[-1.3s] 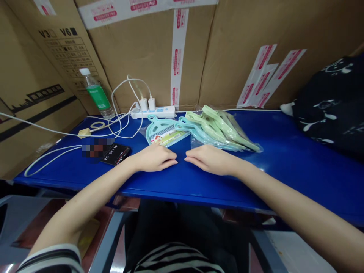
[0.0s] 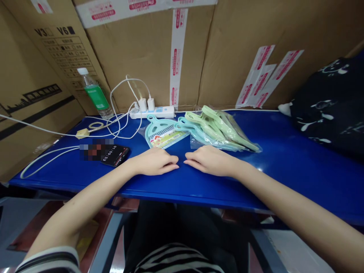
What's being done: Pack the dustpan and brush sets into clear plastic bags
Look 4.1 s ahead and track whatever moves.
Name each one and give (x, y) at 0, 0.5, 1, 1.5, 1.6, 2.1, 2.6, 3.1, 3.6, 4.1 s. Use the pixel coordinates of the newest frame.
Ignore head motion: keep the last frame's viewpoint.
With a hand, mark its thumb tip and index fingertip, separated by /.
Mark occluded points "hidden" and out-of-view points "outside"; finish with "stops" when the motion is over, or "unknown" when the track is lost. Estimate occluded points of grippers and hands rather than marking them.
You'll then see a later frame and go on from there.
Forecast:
left hand: (178, 167)/(167, 170) (175, 165)/(168, 168) (174, 165)/(169, 168) (174, 165)/(169, 168) (174, 165)/(169, 168) (174, 165)/(169, 168) (174, 164)/(169, 168) (174, 165)/(169, 167) (173, 166)/(167, 168) (125, 155)/(128, 156)
right hand: (185, 162)/(193, 167) (186, 162)/(186, 160) (186, 163)/(187, 161) (186, 163)/(187, 162) (187, 163)/(187, 163) (187, 164)/(188, 162) (187, 165)/(189, 162) (187, 164)/(189, 161) (188, 164)/(191, 162) (188, 163)/(193, 162)

